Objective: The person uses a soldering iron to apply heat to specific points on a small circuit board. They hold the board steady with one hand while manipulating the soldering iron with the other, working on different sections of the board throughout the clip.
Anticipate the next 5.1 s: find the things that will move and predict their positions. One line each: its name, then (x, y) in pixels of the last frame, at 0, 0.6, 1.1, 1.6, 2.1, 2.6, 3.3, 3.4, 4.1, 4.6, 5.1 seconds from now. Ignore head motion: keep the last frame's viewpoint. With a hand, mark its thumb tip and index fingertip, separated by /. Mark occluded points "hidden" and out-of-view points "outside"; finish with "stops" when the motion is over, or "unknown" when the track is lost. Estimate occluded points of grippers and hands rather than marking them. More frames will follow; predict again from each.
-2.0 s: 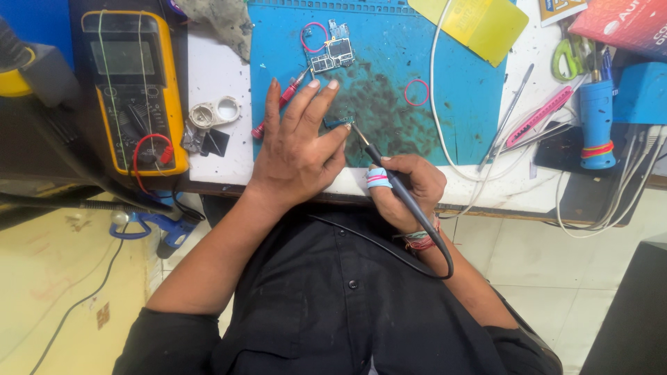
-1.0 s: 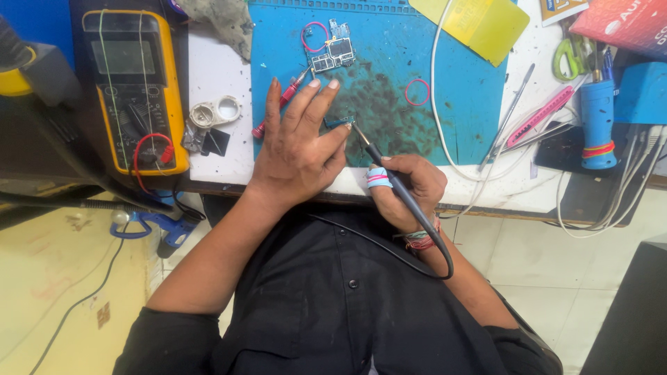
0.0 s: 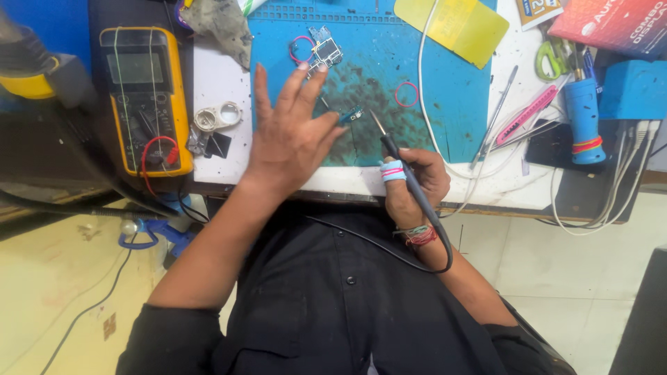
soldering iron: (404, 170) (413, 168) (415, 170) (420, 169) (421, 167) (441, 162) (431, 159) (430, 151) (409, 141) (396, 143) (398, 149)
phone circuit board: (323, 58) (328, 62) (333, 58) (377, 30) (278, 90) (397, 90) (329, 114) (330, 118) (348, 145) (347, 150) (347, 156)
red precision screwdriver: (290, 100) (298, 101) (242, 50) stops
pink rubber band: (302, 49) (302, 49) (302, 49) (302, 49) (302, 49) (397, 98) (395, 101) (398, 102) (436, 96) stops
pink rubber band: (406, 94) (406, 94) (406, 94) (406, 94) (406, 94) (406, 94) (406, 94) (401, 102) (436, 96) stops
left hand: (341, 131)/(336, 119) (301, 121)/(296, 92) (325, 99)/(345, 81) (350, 13)/(350, 19) (284, 53)/(295, 69) (376, 45)/(392, 67) (343, 139)/(327, 97) (340, 150)/(322, 98) (340, 143)/(332, 107) (328, 110)/(326, 91) (329, 115)/(324, 94)
right hand: (392, 162)/(404, 153) (401, 159)/(414, 150) (402, 161)/(415, 152) (410, 163)/(424, 155) (409, 162)/(424, 151) (442, 163)/(449, 151) (425, 149)/(436, 138) (421, 137)/(429, 128) (397, 130)/(406, 122) (377, 132)/(386, 126) (380, 136)/(389, 130)

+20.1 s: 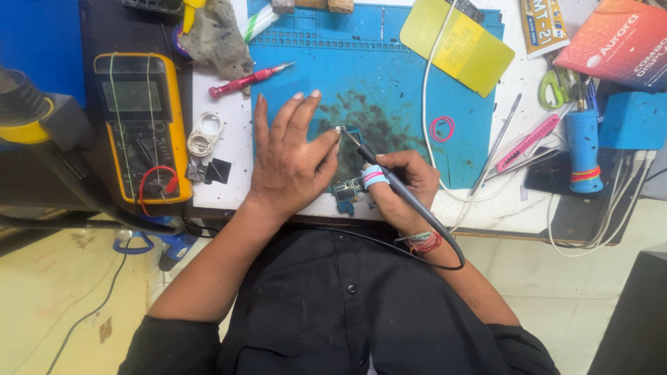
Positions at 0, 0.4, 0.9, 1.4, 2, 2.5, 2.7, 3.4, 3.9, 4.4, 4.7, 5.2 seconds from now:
soldering iron: (391, 178) (392, 178) (392, 179) (391, 176) (391, 177) (393, 178) (393, 182) (390, 179) (390, 179) (391, 178) (395, 178) (417, 177)
right hand: (372, 168)/(382, 160) (373, 168)/(380, 160) (374, 169)/(383, 162) (374, 167)/(381, 160) (372, 167)/(381, 160) (376, 168)/(384, 161) (376, 173)/(385, 166) (372, 170)/(380, 161) (371, 170)/(380, 160) (373, 170)/(380, 161) (378, 168)/(387, 161) (402, 166)/(411, 159)

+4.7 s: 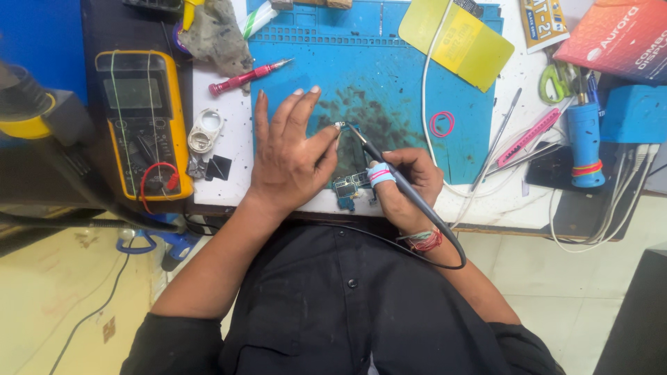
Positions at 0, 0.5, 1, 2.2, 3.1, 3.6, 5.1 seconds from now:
soldering iron: (396, 175) (418, 175) (427, 185) (410, 190) (400, 185) stops
phone circuit board: (350, 177) (350, 180) (359, 146) (338, 75) (324, 77) (325, 77) hidden
left hand: (335, 146)/(334, 130) (340, 149)/(345, 124) (354, 160)/(354, 123) (342, 151)/(334, 136) (345, 152)/(342, 144) (346, 152)/(342, 145) unknown
right hand: (378, 165)/(388, 158) (403, 163)/(411, 156) (410, 173)/(421, 164) (392, 180)/(403, 173) (382, 179)/(392, 170) stops

